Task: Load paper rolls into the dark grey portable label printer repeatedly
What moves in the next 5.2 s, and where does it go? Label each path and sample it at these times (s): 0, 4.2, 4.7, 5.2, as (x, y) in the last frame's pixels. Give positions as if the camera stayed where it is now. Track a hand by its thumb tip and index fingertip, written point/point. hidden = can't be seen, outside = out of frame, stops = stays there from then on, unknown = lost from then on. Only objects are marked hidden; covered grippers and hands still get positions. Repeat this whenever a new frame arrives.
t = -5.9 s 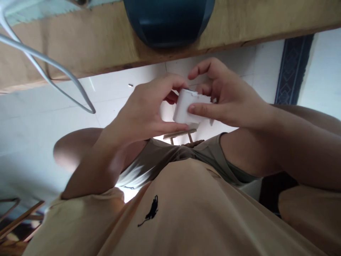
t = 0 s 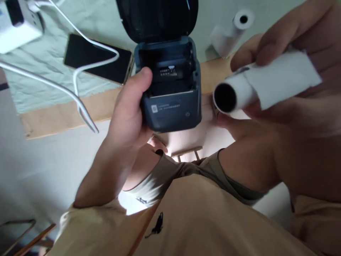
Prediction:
dark grey portable label printer: (169, 84) (178, 43) (174, 30) (169, 38)
left hand: (151, 65)/(175, 75) (175, 82)/(162, 25) (164, 44)/(155, 18) (164, 51)/(137, 1)

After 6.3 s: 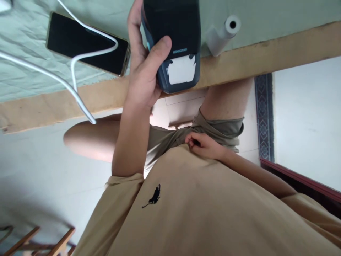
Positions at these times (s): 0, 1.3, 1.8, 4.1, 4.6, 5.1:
dark grey portable label printer: (173, 44) outside outside outside outside outside
thick white paper roll: (225, 34) (225, 34) (225, 34) (225, 34) (229, 30) outside
left hand: (172, 40)/(153, 2) outside outside outside outside outside
right hand: (185, 148)/(184, 144) outside outside outside (225, 31)/(216, 11) outside

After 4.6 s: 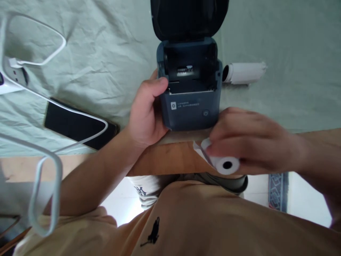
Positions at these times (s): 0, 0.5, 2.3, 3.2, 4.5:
dark grey portable label printer: (189, 82) (191, 86) (192, 92) (195, 105) (201, 96)
thick white paper roll: (223, 161) (288, 115) hidden hidden outside
left hand: (168, 72)/(182, 72) (173, 82)/(180, 71) (188, 93)/(191, 73) (171, 89)/(180, 68) (180, 82)/(194, 67)
right hand: (217, 163)/(205, 153) (260, 121)/(246, 85) unknown

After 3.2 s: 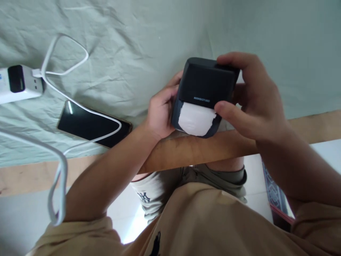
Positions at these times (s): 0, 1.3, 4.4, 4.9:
dark grey portable label printer: (204, 96) (208, 90) (197, 106) (207, 99)
thick white paper roll: hidden (305, 111) hidden (263, 102)
left hand: (185, 87)/(194, 70) (192, 81)/(202, 70) (162, 79)/(176, 79) (189, 78)/(213, 91)
right hand: (210, 111)/(213, 66) (322, 116)/(281, 99) unknown

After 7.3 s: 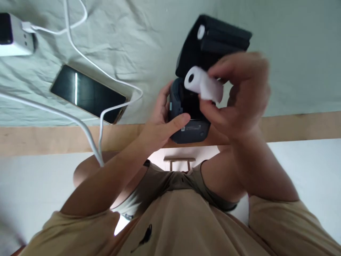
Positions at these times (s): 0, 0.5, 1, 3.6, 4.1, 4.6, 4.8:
dark grey portable label printer: (191, 108) (184, 108) (193, 111) (197, 114) (196, 118) (195, 115) (193, 111)
thick white paper roll: (204, 83) (190, 109) (196, 116) (198, 113) (207, 112) (253, 83) (233, 89)
left hand: (190, 114)/(177, 83) (173, 106)/(175, 88) (192, 132)/(176, 81) (188, 110)/(193, 104) (190, 112)/(194, 102) (186, 108)/(193, 105) (180, 103)/(190, 106)
right hand: (207, 98)/(208, 75) (192, 116)/(195, 118) (234, 83)/(246, 47) unknown

